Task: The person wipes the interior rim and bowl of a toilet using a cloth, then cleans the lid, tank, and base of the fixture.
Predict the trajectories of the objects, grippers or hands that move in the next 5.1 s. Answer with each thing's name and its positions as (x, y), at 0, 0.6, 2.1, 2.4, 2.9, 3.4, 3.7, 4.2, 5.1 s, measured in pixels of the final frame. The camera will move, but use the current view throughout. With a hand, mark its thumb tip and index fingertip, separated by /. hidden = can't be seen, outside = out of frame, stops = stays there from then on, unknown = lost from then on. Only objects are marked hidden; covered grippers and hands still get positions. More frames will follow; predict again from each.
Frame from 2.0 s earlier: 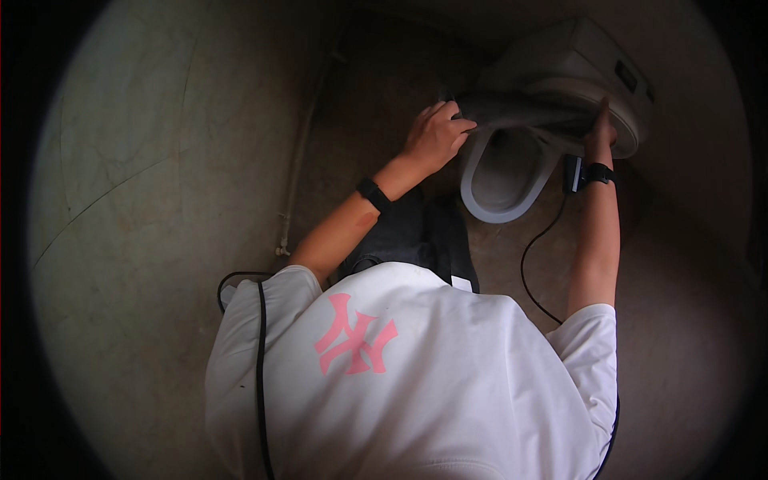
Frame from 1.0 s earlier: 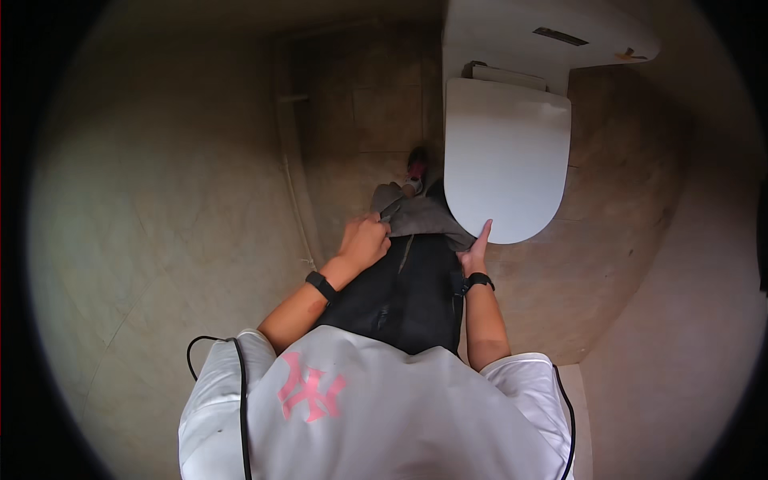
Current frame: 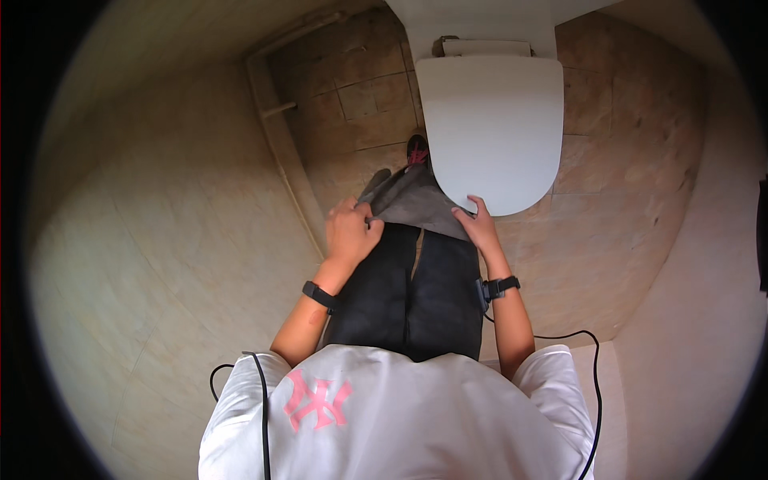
gray cleaning cloth: (414, 202) (537, 134) (519, 100) (511, 105) (520, 105) (517, 172) (515, 183) (526, 143) (515, 130)
left hand: (373, 217)/(366, 216) (418, 190)/(414, 178) (499, 136)/(509, 100) (504, 138)/(508, 102) unknown
right hand: (454, 206)/(461, 206) (613, 202)/(610, 189) (521, 121)/(529, 98) (515, 116)/(520, 91) (530, 114)/(532, 92) (518, 188)/(526, 170) (508, 200)/(520, 182) (520, 159)/(539, 138) (518, 126)/(528, 106)

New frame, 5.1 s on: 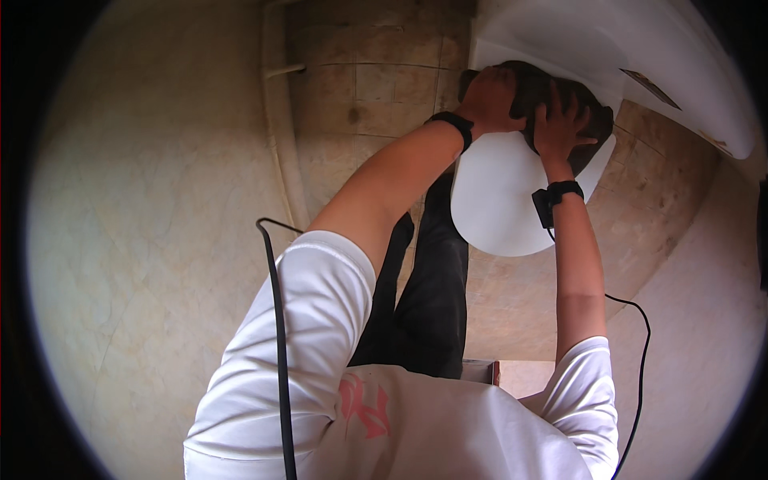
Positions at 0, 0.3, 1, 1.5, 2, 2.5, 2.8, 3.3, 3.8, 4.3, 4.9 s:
gray cleaning cloth: (538, 103) (533, 102) (545, 117) (551, 108) (552, 85) (547, 122) (538, 159) (516, 226) (562, 206) (571, 165) (548, 134)
left hand: (524, 115)/(513, 77) (514, 110)/(503, 75) (530, 111)/(535, 81) (526, 106)/(538, 68) (540, 97)/(528, 77) (537, 132)/(546, 95) (522, 177)/(538, 145) (484, 184)/(491, 148) (531, 216)/(537, 168) (530, 165)/(536, 143) (498, 142)/(513, 141)
right hand: (540, 101)/(555, 82) (537, 100)/(550, 79) (510, 133)/(539, 130) (510, 111)/(542, 108) (539, 109)/(553, 94) (537, 156)/(548, 146) (532, 197)/(543, 189) (523, 254)/(533, 249) (550, 238)/(553, 229) (573, 197)/(576, 188) (558, 171)/(581, 148)

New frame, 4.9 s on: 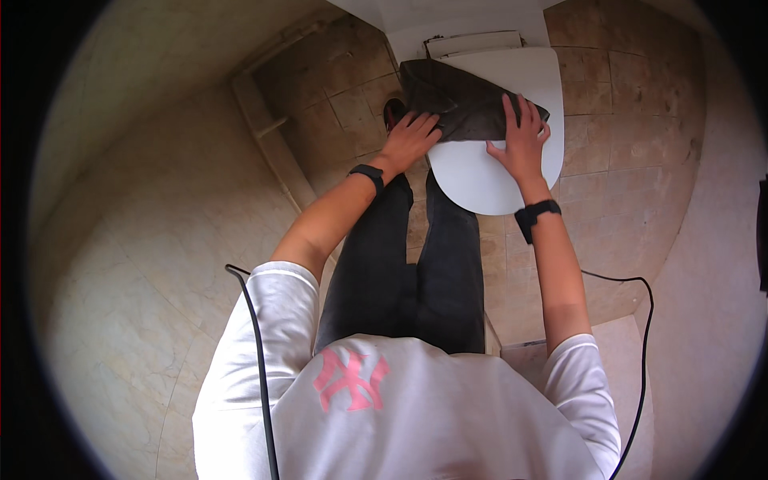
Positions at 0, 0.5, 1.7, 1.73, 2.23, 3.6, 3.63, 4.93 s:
gray cleaning cloth: (466, 103) (469, 110) (471, 125) (469, 124) (465, 86) (456, 138) (455, 138) outside
left hand: (425, 135)/(438, 128) (414, 132)/(428, 111) (433, 134)/(445, 110) (435, 139)/(451, 116) (463, 133)/(461, 105) (431, 151)/(455, 144) (431, 148)/(455, 144) (585, 18)/outside
right hand: (495, 135)/(503, 100) (501, 157)/(498, 147) (495, 123)/(504, 96) (484, 126)/(494, 97) (467, 102)/(458, 68) (464, 150)/(476, 128) (465, 150)/(477, 128) outside

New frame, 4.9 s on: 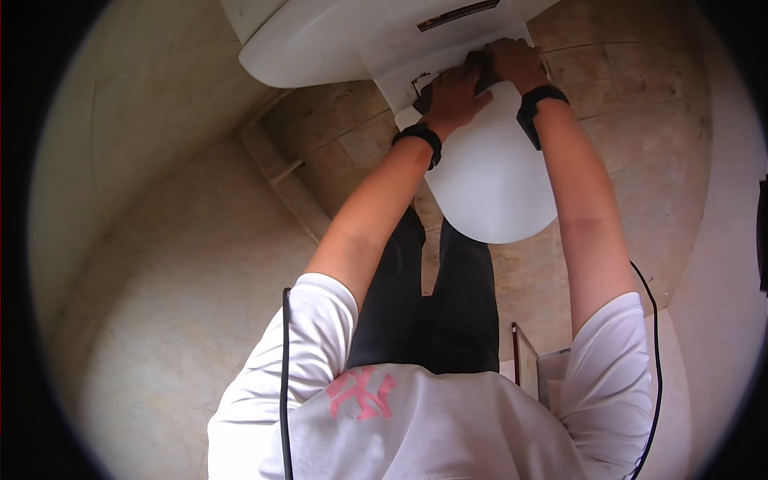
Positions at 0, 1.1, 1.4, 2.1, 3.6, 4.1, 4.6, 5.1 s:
gray cleaning cloth: (480, 70) (392, 105) (384, 149) (507, 255) (479, 53) (401, 104) (577, 50) (619, 273)
left hand: (485, 90)/(481, 62) (392, 127)/(392, 108) (379, 184)/(382, 159) (495, 266)/(504, 247) (440, 86)/(453, 75) (380, 121)/(387, 106) (556, 103)/(590, 82) (605, 279)/(620, 261)
right hand: (498, 57)/(497, 51) (410, 97)/(411, 95) (399, 161)/(391, 152) (519, 244)/(529, 225) (495, 58)/(501, 45) (418, 100)/(416, 88) (598, 77)/(603, 63) (622, 265)/(627, 254)

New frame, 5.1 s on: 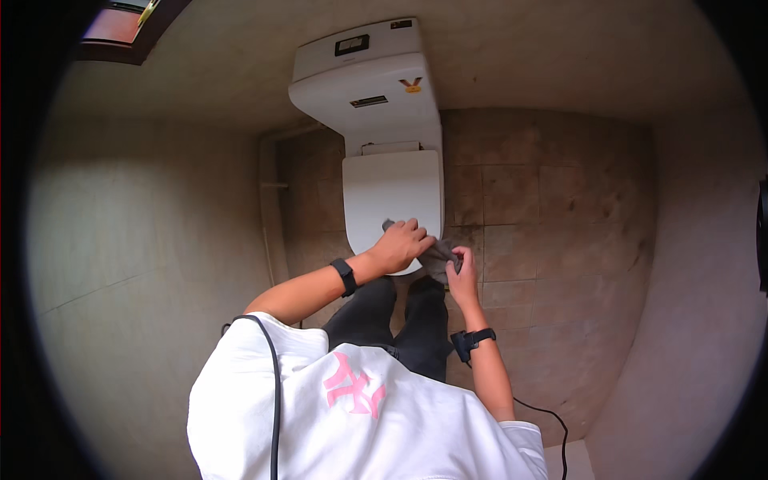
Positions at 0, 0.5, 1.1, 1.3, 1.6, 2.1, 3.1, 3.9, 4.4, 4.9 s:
gray cleaning cloth: (437, 254) (484, 218) (435, 35) (404, 40) (409, 49) (435, 85) (435, 118) (402, 42) (429, 113) (427, 77)
left hand: (414, 244)/(429, 235) (469, 225)/(482, 202) (435, 79)/(441, 41) (434, 72)/(443, 48) (442, 77)/(438, 65) (440, 102)/(437, 96) (447, 131)/(444, 124) (418, 73)/(418, 66) (442, 122)/(440, 120) (440, 101)/(438, 94)
right hand: (448, 258)/(451, 248) (486, 237)/(481, 214) (455, 42)/(439, 17) (424, 46)/(406, 21) (421, 54)/(410, 33) (430, 73)/(431, 63) (430, 110)/(432, 100) (394, 43)/(399, 22) (426, 97)/(424, 94) (425, 67)/(426, 49)

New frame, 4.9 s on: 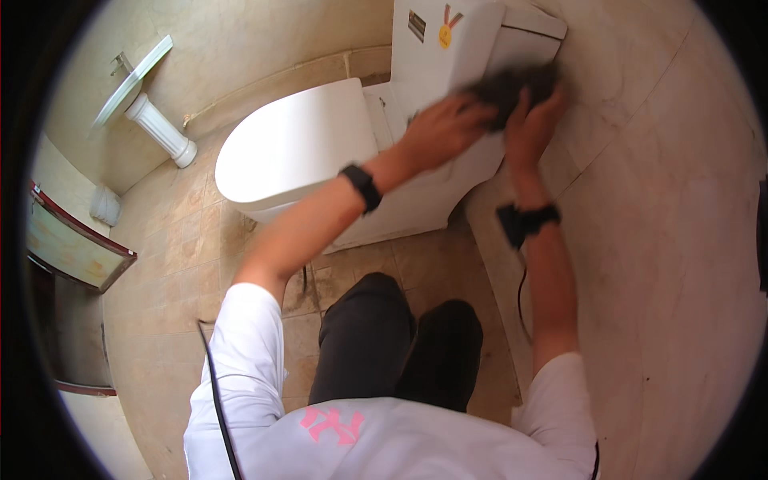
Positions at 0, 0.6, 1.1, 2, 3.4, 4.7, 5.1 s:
gray cleaning cloth: (506, 94) (462, 162) (400, 221) (300, 214) (477, 41) (329, 240) (363, 233)
left hand: (475, 131)/(486, 122) (448, 189)/(449, 184) (393, 232)/(397, 220) (294, 234)/(294, 229) (443, 93)/(469, 76) (278, 231)/(284, 227) (209, 162)/(229, 175)
right hand: (522, 87)/(551, 81) (483, 161)/(497, 147) (420, 217)/(431, 205) (316, 215)/(306, 198) (499, 51)/(493, 17) (348, 226)/(341, 206) (380, 218)/(373, 198)

